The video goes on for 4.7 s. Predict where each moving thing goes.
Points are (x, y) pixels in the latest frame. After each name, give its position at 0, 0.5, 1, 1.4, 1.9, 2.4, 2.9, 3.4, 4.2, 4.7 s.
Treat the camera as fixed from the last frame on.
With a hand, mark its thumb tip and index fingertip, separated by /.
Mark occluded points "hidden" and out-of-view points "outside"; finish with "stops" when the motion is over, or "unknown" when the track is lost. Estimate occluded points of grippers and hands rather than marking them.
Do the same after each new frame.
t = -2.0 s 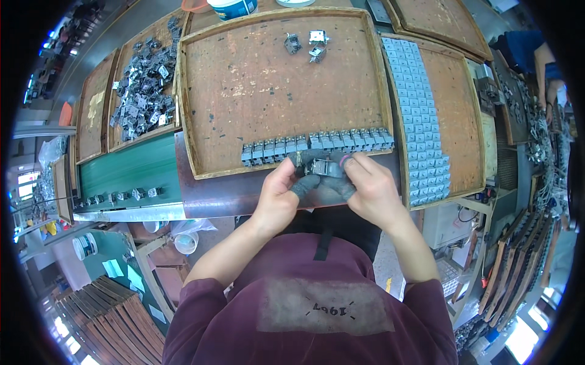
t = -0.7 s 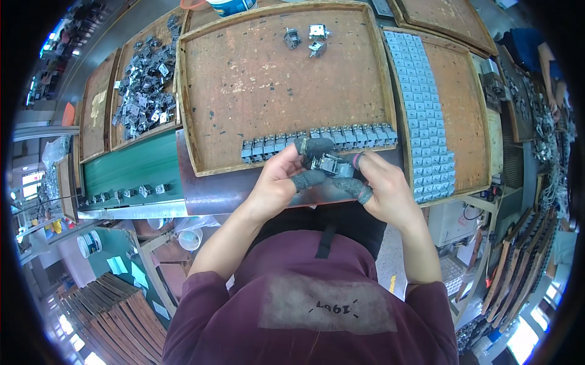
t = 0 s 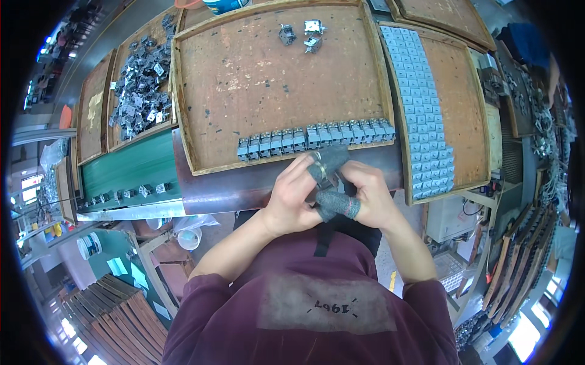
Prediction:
metal switch mechanism: (325, 181) (214, 138) (218, 152) (231, 148) stops
grey plastic cover: (335, 187) (220, 148) (222, 161) (232, 157) stops
metal switch mechanism: (162, 189) (162, 189) (162, 189) (165, 180) (240, 171) (272, 187) (281, 177) (303, 186) (214, 152) (220, 151)
grey plastic cover: hidden (453, 149) (458, 149) (473, 146) (352, 157) (305, 186) (297, 183) (315, 191) (215, 162) (221, 160)
metal switch mechanism: (144, 191) (144, 191) (144, 191) (144, 191) (144, 191) (144, 191) (144, 191) (144, 191) (144, 191) (156, 179)
grey plastic cover: hidden hidden hidden hidden hidden hidden hidden hidden (459, 156) (449, 138)
left hand: (337, 198)/(338, 153) (224, 149)/(220, 126) (216, 155)/(218, 140) (172, 180)/(166, 177) (259, 174)/(252, 141) (282, 191)/(284, 159) (305, 193)/(289, 143) (317, 200)/(313, 159) (214, 161)/(225, 142) (165, 177)/(163, 170)
right hand: (326, 199)/(334, 179) (453, 145)/(458, 142) (454, 145)/(452, 142) (475, 141)/(475, 132) (353, 154)/(355, 132) (308, 195)/(326, 171) (314, 186)/(318, 169) (307, 203)/(320, 181) (456, 152)/(455, 150) (455, 134)/(451, 122)

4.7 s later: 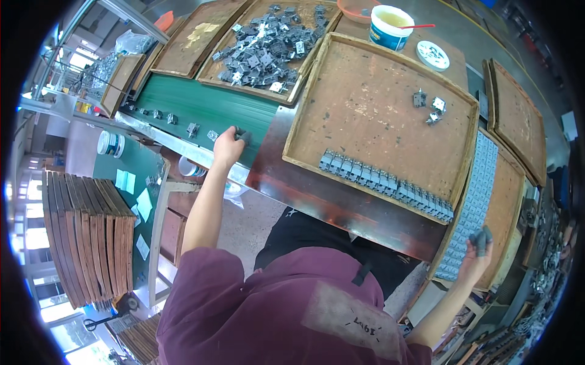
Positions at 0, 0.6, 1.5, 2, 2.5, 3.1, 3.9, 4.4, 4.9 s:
metal switch mechanism: (239, 136) (380, 204) (392, 227) (320, 139) (312, 149) (319, 150) stops
grey plastic cover: (480, 240) (398, 219) (403, 233) (328, 151) (309, 159) (315, 158) stops
metal switch mechanism: (213, 136) (213, 136) (213, 136) (213, 136) (213, 136) (228, 135) (385, 211) (392, 210) (379, 219)
grey plastic cover: hidden hidden hidden hidden (471, 265) (483, 245) (387, 219) (395, 218) (382, 227)
left hand: (241, 139)/(240, 131) (369, 215)/(380, 193) (383, 242)/(403, 214) (308, 154)/(315, 133) (295, 158)/(314, 149) (229, 140)/(228, 132) (370, 221)/(385, 199) (376, 225)/(396, 197) (377, 234)/(395, 198)
right hand: (486, 239)/(487, 229) (382, 225)/(401, 213) (373, 240)/(388, 225) (470, 246)/(475, 245) (470, 263)/(470, 259) (488, 248)/(490, 236) (384, 224)/(401, 214) (394, 224)/(405, 209) (366, 233)/(379, 217)

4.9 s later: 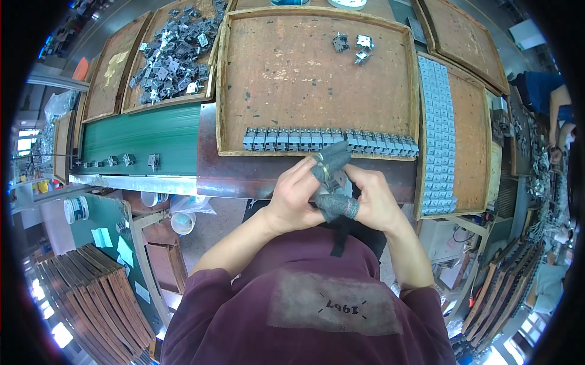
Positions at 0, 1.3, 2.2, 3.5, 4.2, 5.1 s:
metal switch mechanism: (331, 182) (238, 135) (238, 135) (238, 135) (238, 135) hidden
grey plastic cover: (343, 187) (236, 144) (236, 144) (236, 144) (236, 144) hidden
metal switch mechanism: (154, 162) (154, 162) (277, 158) (312, 166) (320, 191) (222, 132)
grey plastic cover: hidden (461, 204) (365, 172) (325, 173) (331, 196) (222, 142)
left hand: (337, 198)/(341, 155) (216, 145)/(223, 125) (276, 160)/(275, 132) (323, 181)/(315, 136) (331, 210)/(338, 167) (208, 143)/(228, 132)
right hand: (323, 201)/(335, 179) (459, 201)/(459, 197) (361, 177)/(368, 153) (329, 181)/(336, 166) (314, 209)/(327, 189) (449, 213)/(455, 206)

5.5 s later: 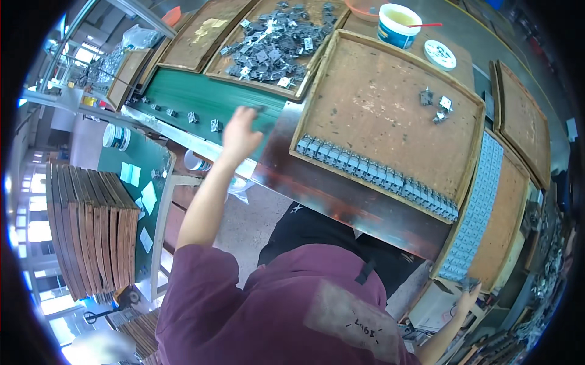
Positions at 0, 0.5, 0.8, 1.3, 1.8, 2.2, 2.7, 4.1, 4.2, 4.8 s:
metal switch mechanism: (216, 126) (246, 116) (398, 181) (457, 234) (458, 228) (463, 230) (457, 225) (453, 191) (459, 191) (459, 191)
grey plastic cover: (470, 285) (477, 266) (449, 225) (445, 238) (449, 234) (454, 240) (454, 232) (452, 199) (458, 198) (458, 198)
metal switch mechanism: (441, 116) (441, 116) (441, 116) (441, 116) (441, 116) (441, 116) (441, 116) (441, 116) (441, 116) (441, 138)
grey plastic cover: hidden hidden hidden hidden hidden hidden hidden (495, 159) (496, 162) (496, 192)
left hand: (257, 129)/(261, 112) (250, 125)/(252, 113) (372, 189)/(381, 164) (421, 237)/(440, 221) (421, 234)/(441, 214) (426, 232)/(444, 214) (424, 234)/(445, 212) (440, 201)/(442, 184) (438, 188)/(443, 171) (441, 147)/(441, 138)
right hand: (469, 283)/(477, 277) (479, 263)/(482, 254) (443, 227)/(452, 213) (432, 242)/(446, 234) (432, 236)/(447, 233) (437, 246)/(451, 243) (440, 244)/(451, 232) (492, 157)/(493, 163) (491, 153)/(493, 160) (493, 186)/(496, 179)

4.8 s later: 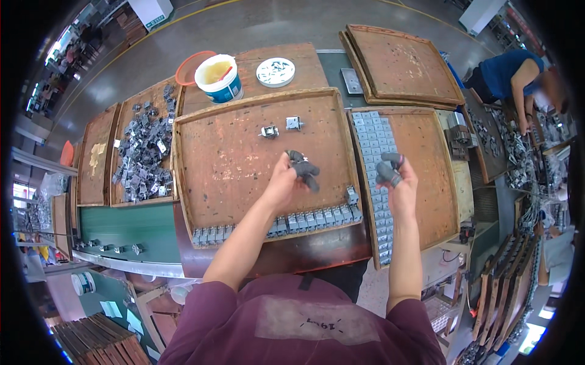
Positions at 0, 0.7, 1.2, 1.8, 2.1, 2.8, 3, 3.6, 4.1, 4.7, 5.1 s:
metal switch mechanism: (300, 162) (294, 224) (307, 248) (322, 250) (335, 229) (342, 192) stops
grey plastic cover: (388, 170) (341, 227) (324, 247) (331, 254) (341, 236) (344, 200) stops
metal switch mechanism: (269, 132) (269, 132) (269, 132) (269, 132) (269, 132) (269, 132) (265, 137) (294, 199) (295, 227) (303, 251) (316, 243)
grey plastic cover: hidden hidden hidden hidden hidden (390, 123) (395, 121) (370, 199) (343, 241) (321, 249) (331, 243)
left hand: (308, 167)/(306, 157) (295, 226)/(301, 197) (308, 258)/(312, 236) (327, 262)/(330, 228) (335, 240)/(344, 208) (321, 195)/(323, 177) (267, 142)/(255, 129) (294, 198)/(305, 173) (294, 235)/(299, 204) (302, 257)/(303, 236) (309, 252)/(320, 232)
right hand: (382, 165)/(384, 154) (336, 234)/(343, 217) (326, 253)/(332, 239) (317, 266)/(325, 248) (332, 239)/(340, 230) (382, 119)/(388, 120) (396, 112)/(393, 109) (364, 195)/(366, 183) (335, 251)/(344, 230) (323, 257)/(330, 241) (336, 252)/(335, 238)

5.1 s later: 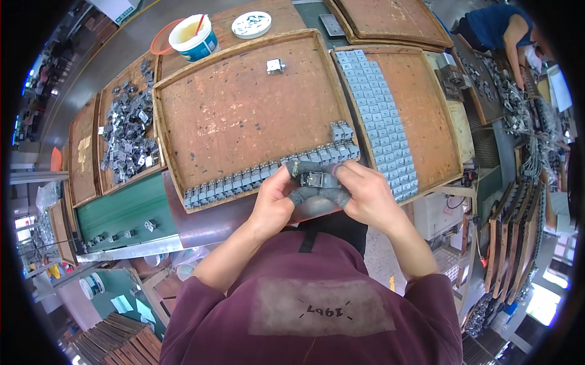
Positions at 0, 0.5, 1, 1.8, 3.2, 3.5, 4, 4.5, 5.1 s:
metal switch mechanism: (313, 179) (320, 167) (325, 153) (325, 130) stops
grey plastic cover: (329, 181) (331, 171) (333, 163) (328, 138) stops
metal switch mechanism: (274, 67) (274, 67) (274, 67) (276, 63) (312, 166) (324, 170) (325, 159) (334, 171) (312, 134)
grey plastic cover: hidden hidden hidden (390, 65) (340, 173) (338, 171) (336, 164) (343, 180) (315, 146)
left hand: (307, 193)/(315, 168) (328, 183)/(326, 144) (327, 167)/(328, 131) (279, 94)/(282, 72) (305, 177)/(309, 153) (314, 184)/(324, 158) (320, 184)/(323, 143) (341, 197)/(341, 154) (308, 151)/(312, 132)
right hand: (337, 190)/(333, 172) (324, 182)/(331, 159) (340, 154)/(345, 147) (385, 63)/(386, 61) (339, 184)/(347, 161) (340, 181)/(345, 164) (343, 174)/(345, 159) (329, 192)/(338, 179) (377, 73)/(375, 73)

